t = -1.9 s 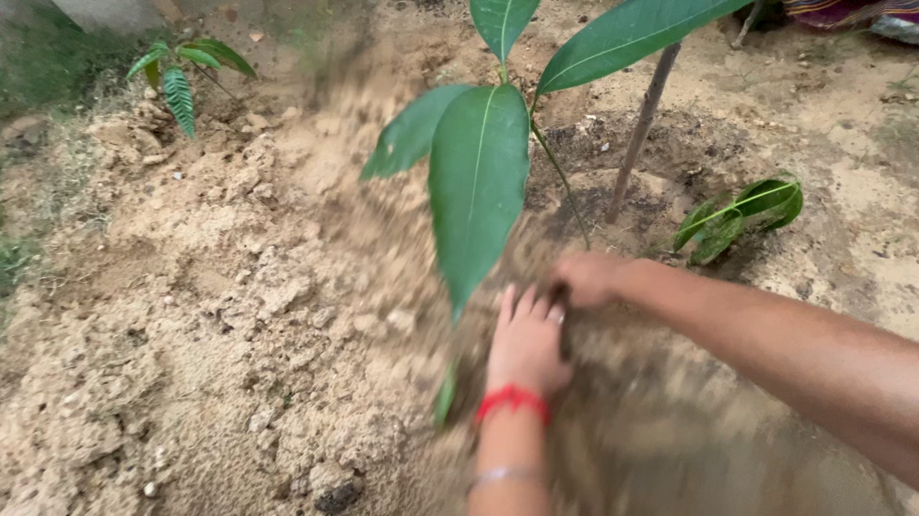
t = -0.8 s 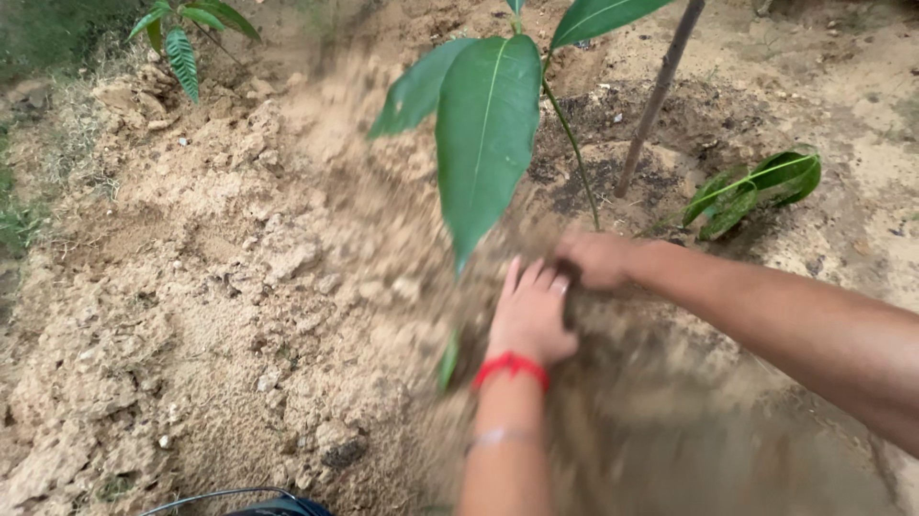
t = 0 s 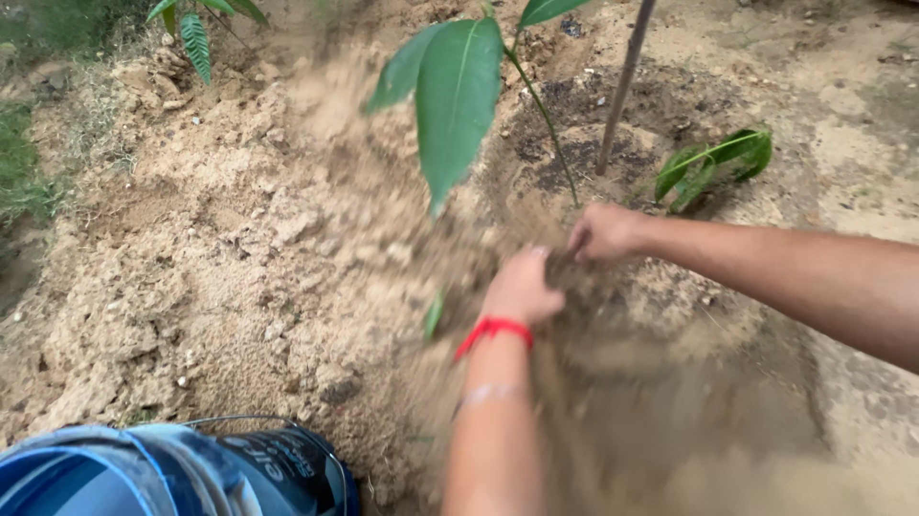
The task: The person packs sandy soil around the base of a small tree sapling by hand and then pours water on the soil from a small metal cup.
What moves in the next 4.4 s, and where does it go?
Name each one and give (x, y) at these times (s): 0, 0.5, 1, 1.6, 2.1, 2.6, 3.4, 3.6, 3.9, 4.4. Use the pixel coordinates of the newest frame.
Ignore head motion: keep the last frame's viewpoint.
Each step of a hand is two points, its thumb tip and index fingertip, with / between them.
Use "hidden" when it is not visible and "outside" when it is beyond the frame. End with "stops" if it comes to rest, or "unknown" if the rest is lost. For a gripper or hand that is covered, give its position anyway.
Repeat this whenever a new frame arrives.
left hand: (556, 295)/(548, 253) (547, 250)/(534, 254) (496, 236)/(484, 244) (527, 227)/(523, 214) (527, 240)/(515, 228) (527, 234)/(516, 222) (525, 235)/(512, 206) (527, 238)/(514, 210) (522, 238)/(511, 216) (526, 240)/(513, 221)
right hand: (581, 259)/(570, 256) (544, 257)/(540, 254) (546, 274)/(520, 263) (552, 239)/(537, 235) (533, 231)/(538, 198) (540, 241)/(537, 234) (526, 235)/(531, 222) (541, 249)/(537, 239) (534, 225)/(509, 210) (539, 242)/(532, 231)

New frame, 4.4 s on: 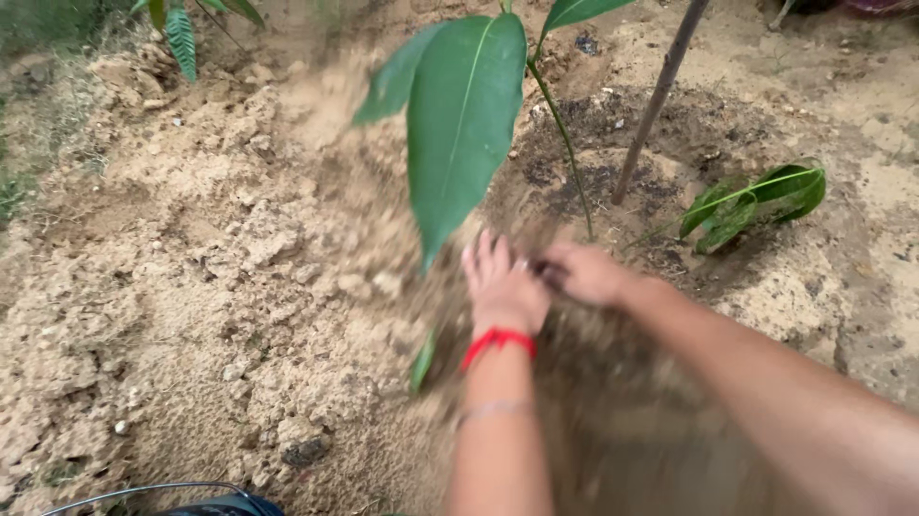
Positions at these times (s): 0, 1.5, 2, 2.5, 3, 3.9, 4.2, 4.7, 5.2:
left hand: (533, 274)/(518, 251) (565, 304)/(555, 271) (590, 316)/(569, 284) (589, 318)/(568, 284) (588, 321)/(570, 289) (591, 319)/(572, 285) (548, 282)/(545, 256) (588, 299)/(574, 286) (590, 301)/(575, 285)
right hand: (546, 276)/(538, 262) (640, 272)/(625, 262) (644, 270)/(638, 245) (637, 295)/(610, 287) (581, 289)/(569, 279) (613, 295)/(610, 292) (580, 307)/(570, 300) (672, 264)/(654, 226) (672, 271)/(651, 241)

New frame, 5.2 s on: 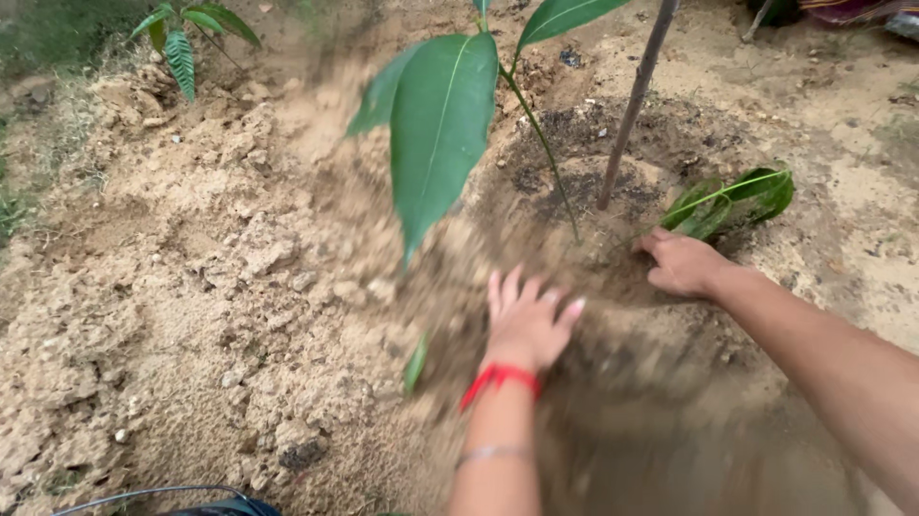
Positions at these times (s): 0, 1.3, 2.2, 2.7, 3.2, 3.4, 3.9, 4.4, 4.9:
left hand: (578, 304)/(564, 290) (573, 302)/(561, 290) (554, 289)/(554, 287) (557, 296)/(551, 294) stops
right hand: (659, 274)/(638, 246) (614, 306)/(608, 295) (655, 285)/(655, 279) (621, 240)/(610, 204) (644, 268)/(625, 246) (651, 234)/(636, 198) (669, 267)/(634, 262) (676, 247)/(647, 212) (687, 271)/(644, 264)

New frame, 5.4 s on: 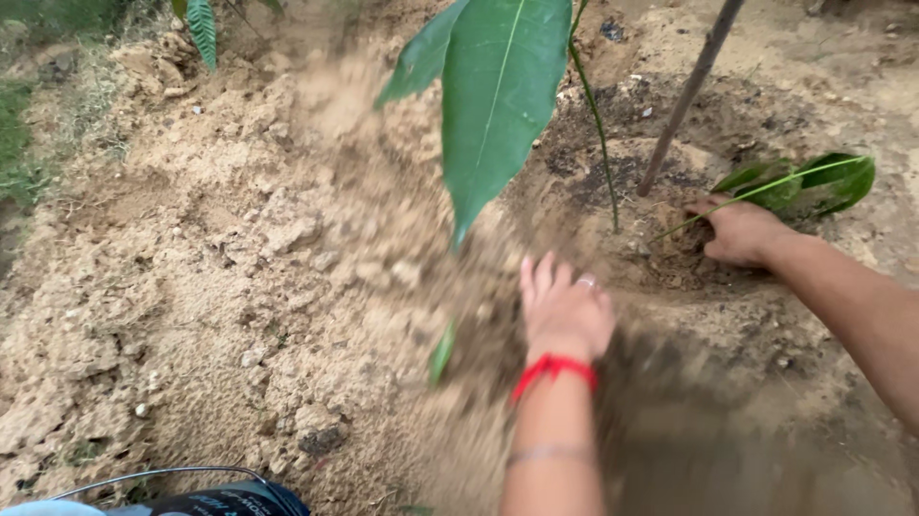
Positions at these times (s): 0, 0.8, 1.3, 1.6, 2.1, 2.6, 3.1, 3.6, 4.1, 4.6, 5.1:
left hand: (603, 293)/(589, 285) (602, 292)/(590, 282) (505, 255)/(521, 237) (518, 269)/(519, 254) (548, 269)/(524, 238) (538, 263)/(517, 224) (542, 268)/(519, 228) (547, 271)/(524, 231) (546, 265)/(525, 223) (547, 266)/(522, 235) (544, 267)/(527, 239)
right hand: (713, 247)/(691, 204) (643, 289)/(644, 280) (553, 326)/(541, 312) (537, 387)/(511, 381) (561, 248)/(547, 206) (569, 267)/(553, 260) (546, 220)/(570, 186) (555, 264)/(548, 245) (539, 227)/(534, 193) (560, 271)/(556, 259) (574, 275)/(581, 274)

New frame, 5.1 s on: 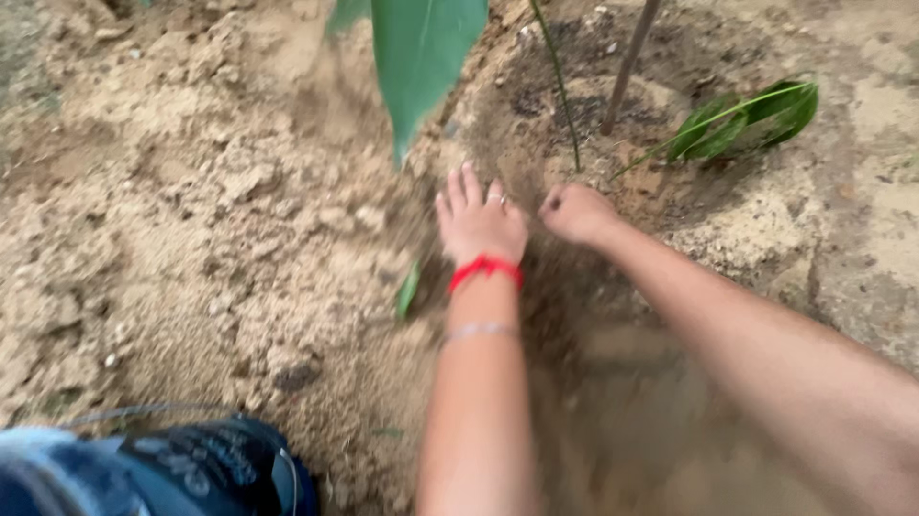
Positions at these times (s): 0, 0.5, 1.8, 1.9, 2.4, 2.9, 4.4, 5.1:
left hand: (508, 204)/(492, 177) (512, 203)/(499, 181) (579, 214)/(559, 207) (592, 210)/(569, 204) (601, 215)/(583, 233) (567, 205)/(556, 200) (586, 183)/(581, 226) (562, 208)/(547, 200)
right hand: (540, 213)/(547, 213) (539, 241)/(547, 236) (672, 198)/(678, 174) (678, 206)/(683, 192) (654, 238)/(621, 236) (648, 203)/(621, 188) (619, 221)/(598, 221) (664, 186)/(654, 126)

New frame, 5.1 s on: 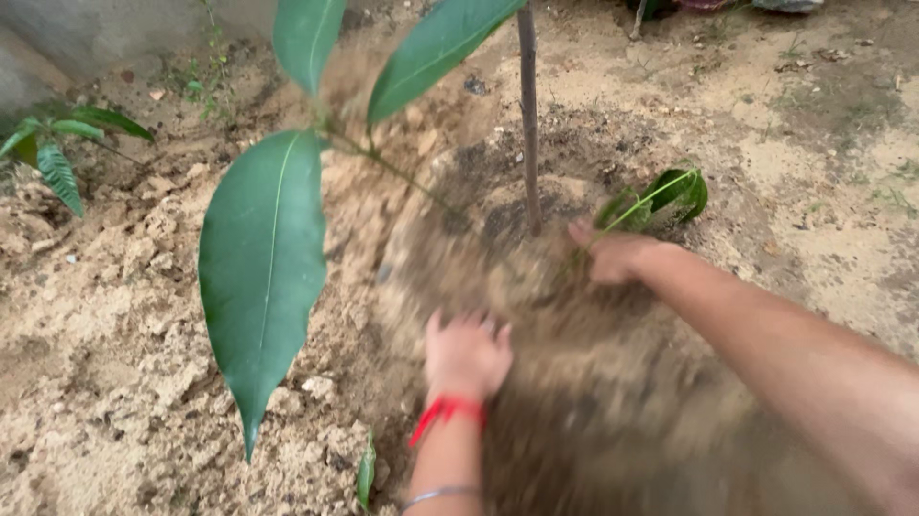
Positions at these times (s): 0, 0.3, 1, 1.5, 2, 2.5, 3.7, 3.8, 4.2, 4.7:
left hand: (503, 328)/(490, 318) (501, 327)/(490, 317) (501, 330)/(494, 318) (500, 330)/(495, 328) (498, 335)/(492, 333) (500, 333)/(496, 324) (502, 330)/(490, 330) (503, 324)/(486, 298) (500, 319)/(491, 310) (497, 321)/(491, 317)
right hand: (599, 277)/(571, 221) (602, 283)/(596, 268) (581, 272)/(557, 219) (592, 274)/(574, 245) (563, 253)/(557, 210) (575, 247)/(582, 208) (581, 319)/(553, 310) (606, 304)/(573, 287) (568, 256)/(522, 250) (587, 289)/(549, 262)

